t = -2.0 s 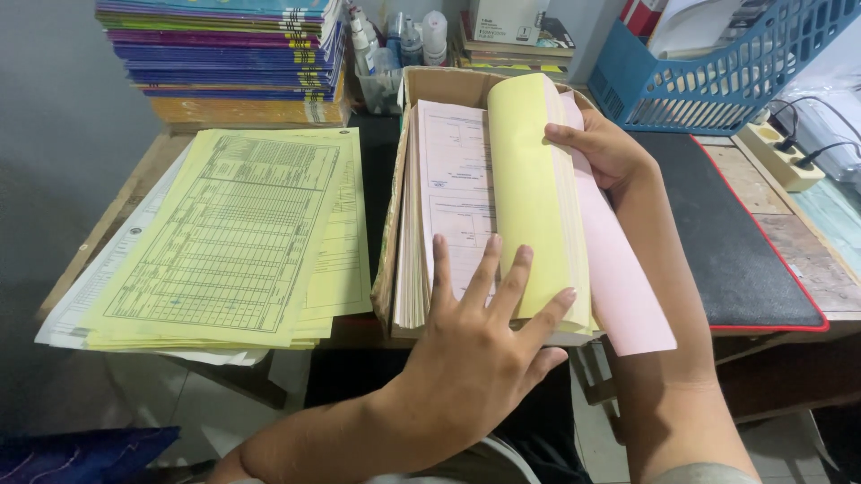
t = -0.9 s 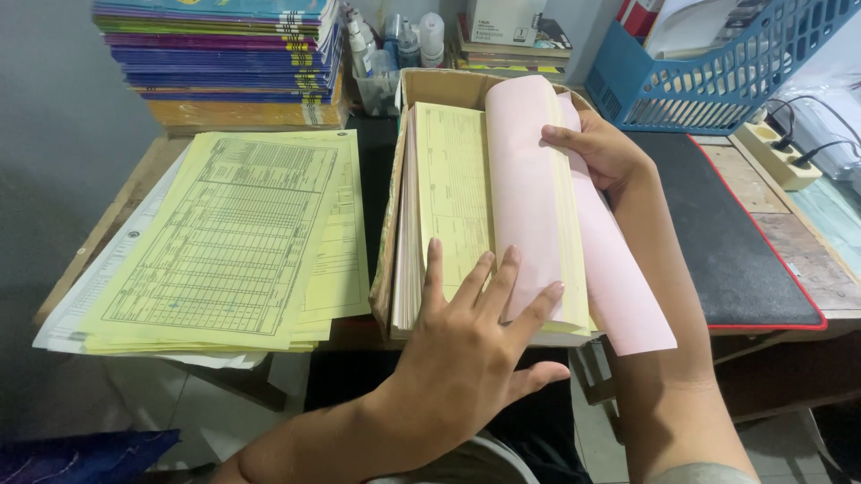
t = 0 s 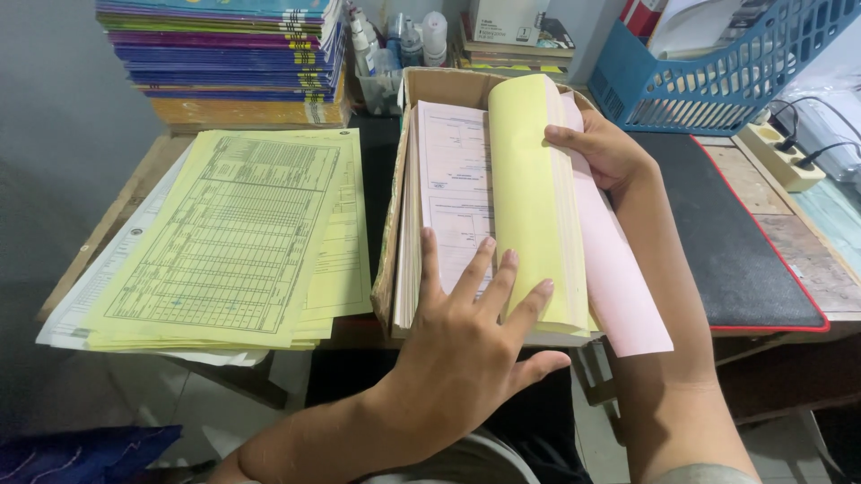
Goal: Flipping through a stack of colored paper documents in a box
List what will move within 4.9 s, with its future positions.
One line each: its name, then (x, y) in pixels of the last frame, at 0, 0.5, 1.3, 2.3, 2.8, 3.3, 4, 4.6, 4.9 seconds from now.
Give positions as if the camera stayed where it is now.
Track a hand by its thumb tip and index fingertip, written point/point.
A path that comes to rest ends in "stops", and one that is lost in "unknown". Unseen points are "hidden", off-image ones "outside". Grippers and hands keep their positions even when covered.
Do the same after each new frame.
left hand: (568, 364)/(547, 284) (565, 376)/(551, 288) (563, 375)/(556, 282) (559, 348)/(540, 276) (532, 287)/(468, 276) (556, 359)/(532, 279) (569, 366)/(543, 283) (543, 320)/(521, 224) (481, 294)/(484, 291)
right hand: (548, 134)/(531, 134) (548, 133)/(530, 135) (547, 132)/(535, 135) (547, 139)/(526, 138) (548, 135)/(536, 133) (547, 133)/(538, 116) (549, 135)/(538, 101) (548, 134)/(529, 134) (547, 133)/(527, 127)

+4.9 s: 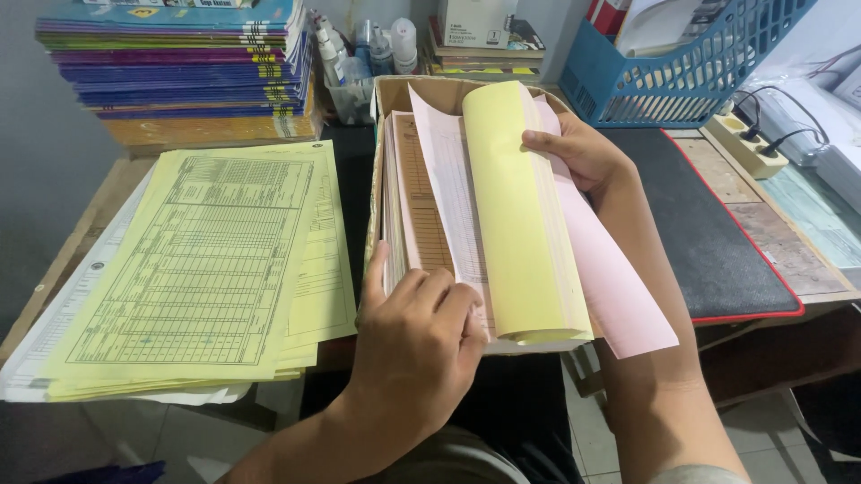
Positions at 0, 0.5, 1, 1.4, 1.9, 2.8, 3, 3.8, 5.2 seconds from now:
left hand: (470, 312)/(472, 308) (498, 307)/(462, 274) (511, 308)/(499, 291) (458, 297)/(445, 317) (573, 416)/(565, 291) (569, 410)/(557, 319) (562, 397)/(540, 299) (559, 393)/(545, 288) (530, 340)/(476, 310)
right hand: (524, 138)/(504, 132) (525, 137)/(511, 123) (526, 139)/(510, 131) (525, 137)/(506, 135) (525, 140)/(509, 140) (523, 138)/(516, 136) (526, 139)/(515, 141) (525, 138)/(514, 98) (526, 138)/(507, 133)

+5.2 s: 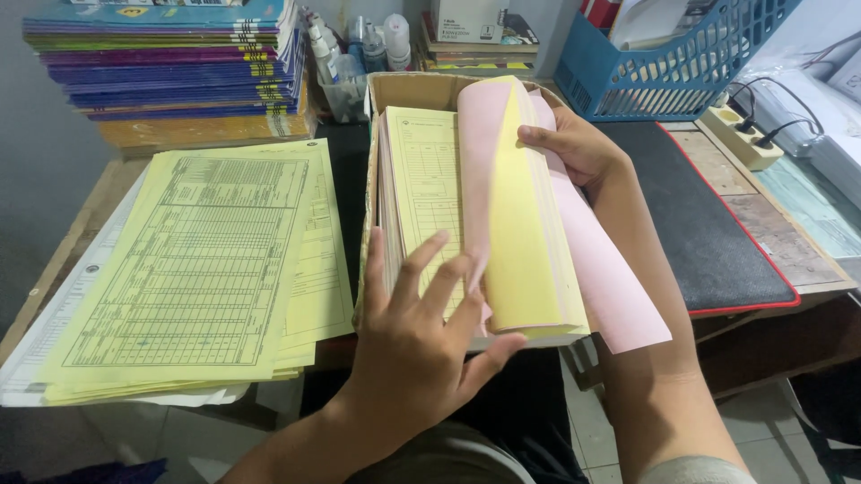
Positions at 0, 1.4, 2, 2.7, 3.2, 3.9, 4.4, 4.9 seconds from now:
left hand: (526, 336)/(472, 306) (559, 393)/(528, 300) (574, 404)/(568, 288) (555, 360)/(501, 289) (524, 262)/(510, 208) (516, 165)/(476, 154) (481, 159)/(474, 141) (501, 149)/(474, 174)
right hand: (521, 133)/(501, 128) (518, 135)/(506, 134) (520, 136)/(502, 132) (520, 133)/(499, 119) (519, 129)/(512, 89) (495, 120)/(498, 131) (496, 127)/(498, 140) (502, 122)/(505, 138)

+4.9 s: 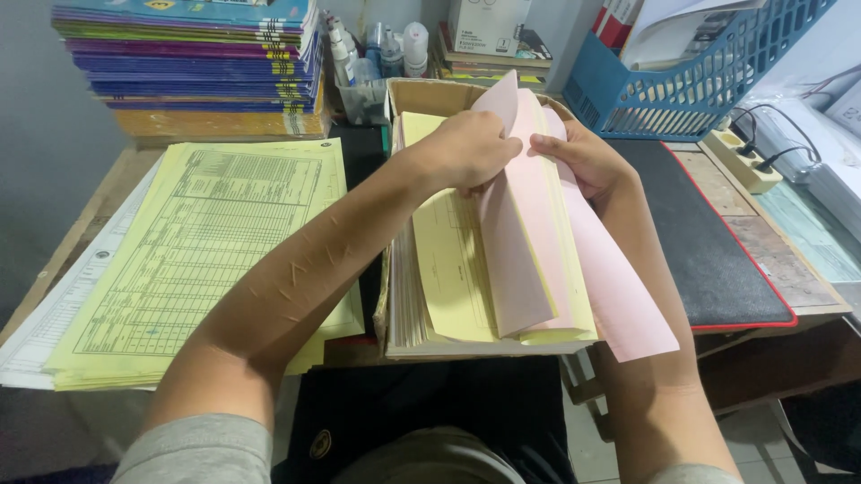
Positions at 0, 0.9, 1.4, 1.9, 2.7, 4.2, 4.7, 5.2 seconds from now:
left hand: (519, 158)/(491, 181) (532, 197)/(516, 170) (526, 167)/(497, 185) (511, 163)/(494, 171) (515, 156)/(497, 175) (535, 182)/(499, 183) (537, 157)/(490, 175) (542, 164)/(496, 180)
right hand: (520, 133)/(522, 148) (517, 132)/(519, 143) (525, 135)/(526, 152) (540, 137)/(524, 117) (531, 142)/(516, 109) (517, 132)/(518, 146) (524, 132)/(525, 147) (522, 123)/(519, 149)

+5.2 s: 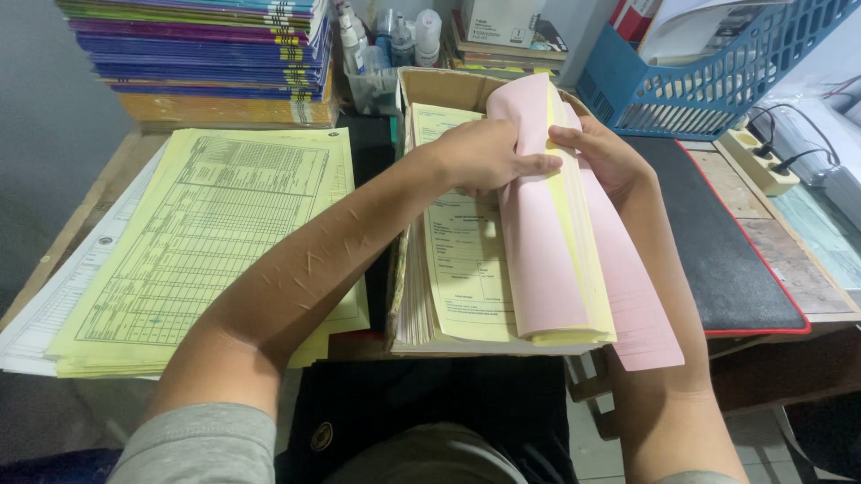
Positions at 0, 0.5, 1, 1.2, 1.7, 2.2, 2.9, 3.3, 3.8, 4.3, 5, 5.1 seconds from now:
left hand: (557, 161)/(507, 175) (537, 137)/(516, 163) (542, 157)/(501, 127) (493, 105)/(507, 70) (571, 182)/(504, 181) (543, 172)/(509, 183) (578, 217)/(509, 193) (547, 200)/(513, 182) (423, 137)/(473, 80) (544, 127)/(487, 68) (511, 152)/(497, 101) (514, 155)/(493, 124)
right hand: (538, 117)/(533, 145) (541, 126)/(538, 147) (539, 133)/(537, 147) (539, 134)/(536, 150) (534, 136)/(534, 150) (550, 135)/(526, 139) (547, 139)/(532, 144) (539, 135)/(535, 149) (547, 139)/(541, 92) (545, 140)/(530, 140) (546, 138)/(531, 107) (545, 139)/(528, 142)

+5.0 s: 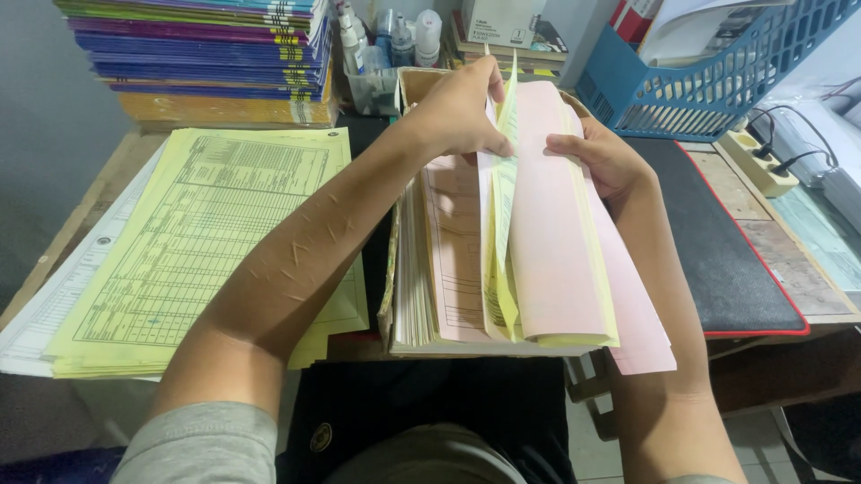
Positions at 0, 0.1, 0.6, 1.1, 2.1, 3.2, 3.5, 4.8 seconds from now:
left hand: (512, 154)/(497, 104) (515, 158)/(494, 126) (490, 114)/(501, 101) (521, 157)/(496, 104) (536, 132)/(494, 109) (555, 157)/(510, 164) (563, 162)/(515, 169) (321, 181)/(304, 184)
right hand: (547, 141)/(531, 109) (546, 141)/(529, 144) (547, 140)/(537, 95) (547, 141)/(528, 141) (545, 141)/(527, 139) (536, 132)/(537, 144) (541, 130)/(544, 146) (543, 136)/(535, 148)

